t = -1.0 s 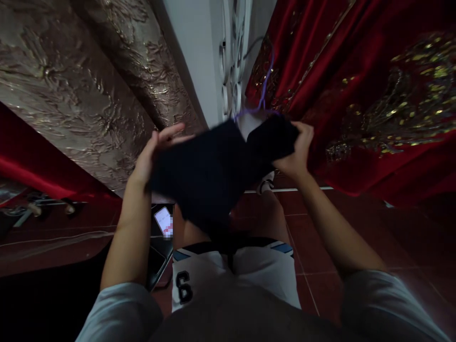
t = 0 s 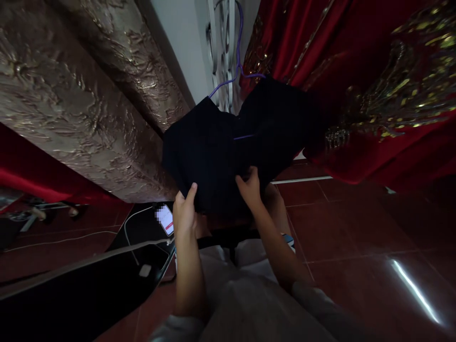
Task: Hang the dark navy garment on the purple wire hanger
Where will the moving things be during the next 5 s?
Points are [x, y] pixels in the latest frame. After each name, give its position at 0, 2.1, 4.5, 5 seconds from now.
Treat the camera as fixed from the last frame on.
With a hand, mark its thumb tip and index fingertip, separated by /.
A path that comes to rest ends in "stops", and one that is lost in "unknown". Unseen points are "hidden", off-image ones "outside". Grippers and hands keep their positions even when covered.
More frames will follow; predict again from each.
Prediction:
dark navy garment: [232, 147] [250, 133] [259, 149] [255, 141]
purple wire hanger: [239, 80] [239, 80] [239, 80] [236, 70]
left hand: [192, 186]/[192, 181] [202, 162]/[201, 162] [212, 106]/[204, 96] [222, 94]/[215, 82]
right hand: [238, 174]/[244, 169] [239, 175]/[236, 183] unknown

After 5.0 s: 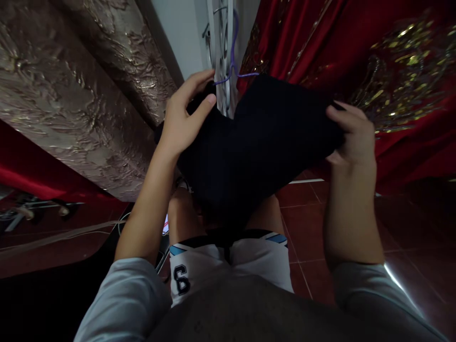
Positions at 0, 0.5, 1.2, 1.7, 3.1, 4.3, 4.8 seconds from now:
dark navy garment: [249, 143] [212, 182] [222, 154] [229, 137] [230, 141] [237, 137] [213, 194]
purple wire hanger: [232, 76] [172, 105] [183, 100] [208, 49] [210, 90] stops
left hand: [219, 98]/[213, 86] [170, 93]/[204, 104] [166, 130]/[162, 118] [208, 165]/[211, 154] [229, 194]/[228, 197] [183, 153]/[181, 159] [216, 159]/[213, 158]

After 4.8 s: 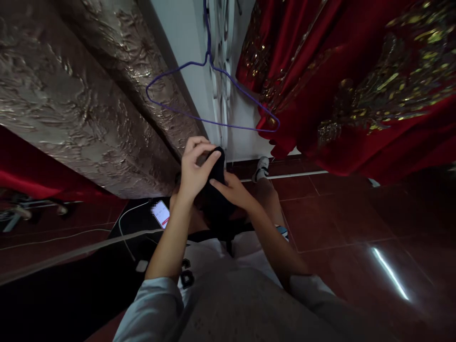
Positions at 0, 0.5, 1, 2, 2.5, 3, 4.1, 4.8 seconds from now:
dark navy garment: [216, 188] [223, 170] [224, 161] [245, 146] [243, 148] [243, 138] [204, 219] [220, 147]
purple wire hanger: [211, 76] [211, 76] [211, 76] [220, 70] [216, 71] [216, 67] [221, 150] [233, 59]
left hand: [218, 152]/[215, 151] [202, 195]/[197, 200] [164, 143]/[156, 151] [188, 102]/[188, 98] [179, 92]/[183, 91] [171, 94]/[166, 94] [254, 154]/[258, 122] [191, 164]/[185, 159]
right hand: [212, 183]/[210, 181] [229, 124]/[226, 126] [267, 123]/[282, 130] [323, 96]/[326, 97] unknown

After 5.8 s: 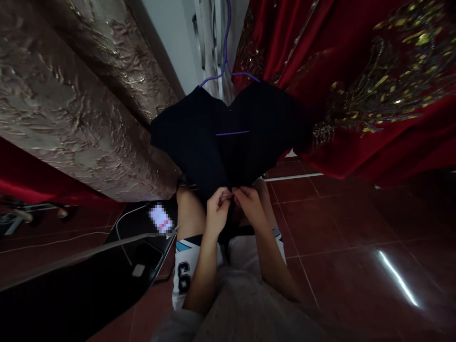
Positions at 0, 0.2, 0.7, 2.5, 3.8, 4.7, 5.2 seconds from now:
dark navy garment: [229, 141] [231, 139] [219, 137] [251, 138] [220, 181] [222, 169] [250, 151]
purple wire hanger: [226, 76] [226, 76] [226, 76] [226, 76] [226, 76] [224, 77] [215, 68]
left hand: [230, 199]/[232, 193] [230, 197]/[230, 195] [239, 184]/[240, 185] [198, 160]/[197, 162] [197, 190]/[195, 194] [192, 103]/[191, 99] [174, 87]/[180, 94]
right hand: [232, 189]/[237, 201] [230, 190]/[231, 202] [232, 98]/[222, 119] [255, 176]/[251, 182] [229, 120]/[232, 132] [275, 136]/[278, 114] unknown

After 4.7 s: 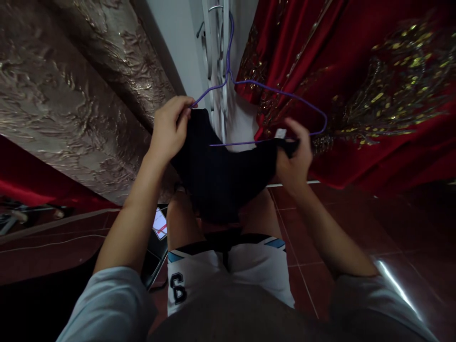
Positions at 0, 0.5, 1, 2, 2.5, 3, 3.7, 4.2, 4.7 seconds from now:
dark navy garment: [224, 176] [253, 159] [241, 155] [170, 193] [221, 145] [231, 154] [227, 143] stops
purple wire hanger: [231, 89] [222, 80] [229, 87] [150, 159] [186, 68] [218, 84] [215, 87] stops
left hand: [198, 112]/[197, 107] [181, 96]/[186, 102] [182, 107]/[181, 106] [155, 163]/[161, 160] [164, 134]/[161, 113] [220, 174]/[223, 154] [218, 191]/[214, 187] [227, 202]/[225, 193] [233, 202]/[233, 204]

